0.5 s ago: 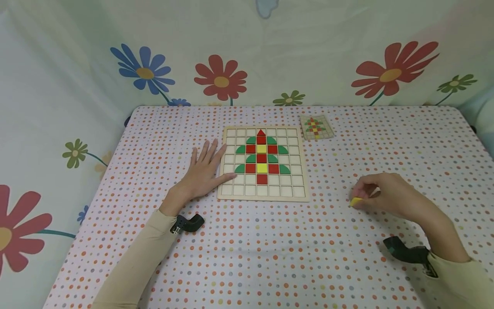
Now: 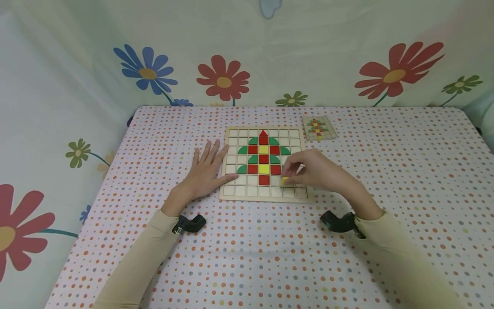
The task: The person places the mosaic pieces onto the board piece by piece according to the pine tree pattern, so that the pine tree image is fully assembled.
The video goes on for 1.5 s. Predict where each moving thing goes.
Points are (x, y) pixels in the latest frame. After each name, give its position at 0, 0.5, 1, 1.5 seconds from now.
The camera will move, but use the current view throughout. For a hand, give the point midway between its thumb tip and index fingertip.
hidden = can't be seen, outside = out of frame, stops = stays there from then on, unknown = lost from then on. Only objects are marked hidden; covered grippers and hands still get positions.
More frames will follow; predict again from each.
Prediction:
yellow square mosaic tile: (285, 180) (263, 190) (264, 192) hidden
right hand: (296, 183) (273, 188) (272, 191) unknown

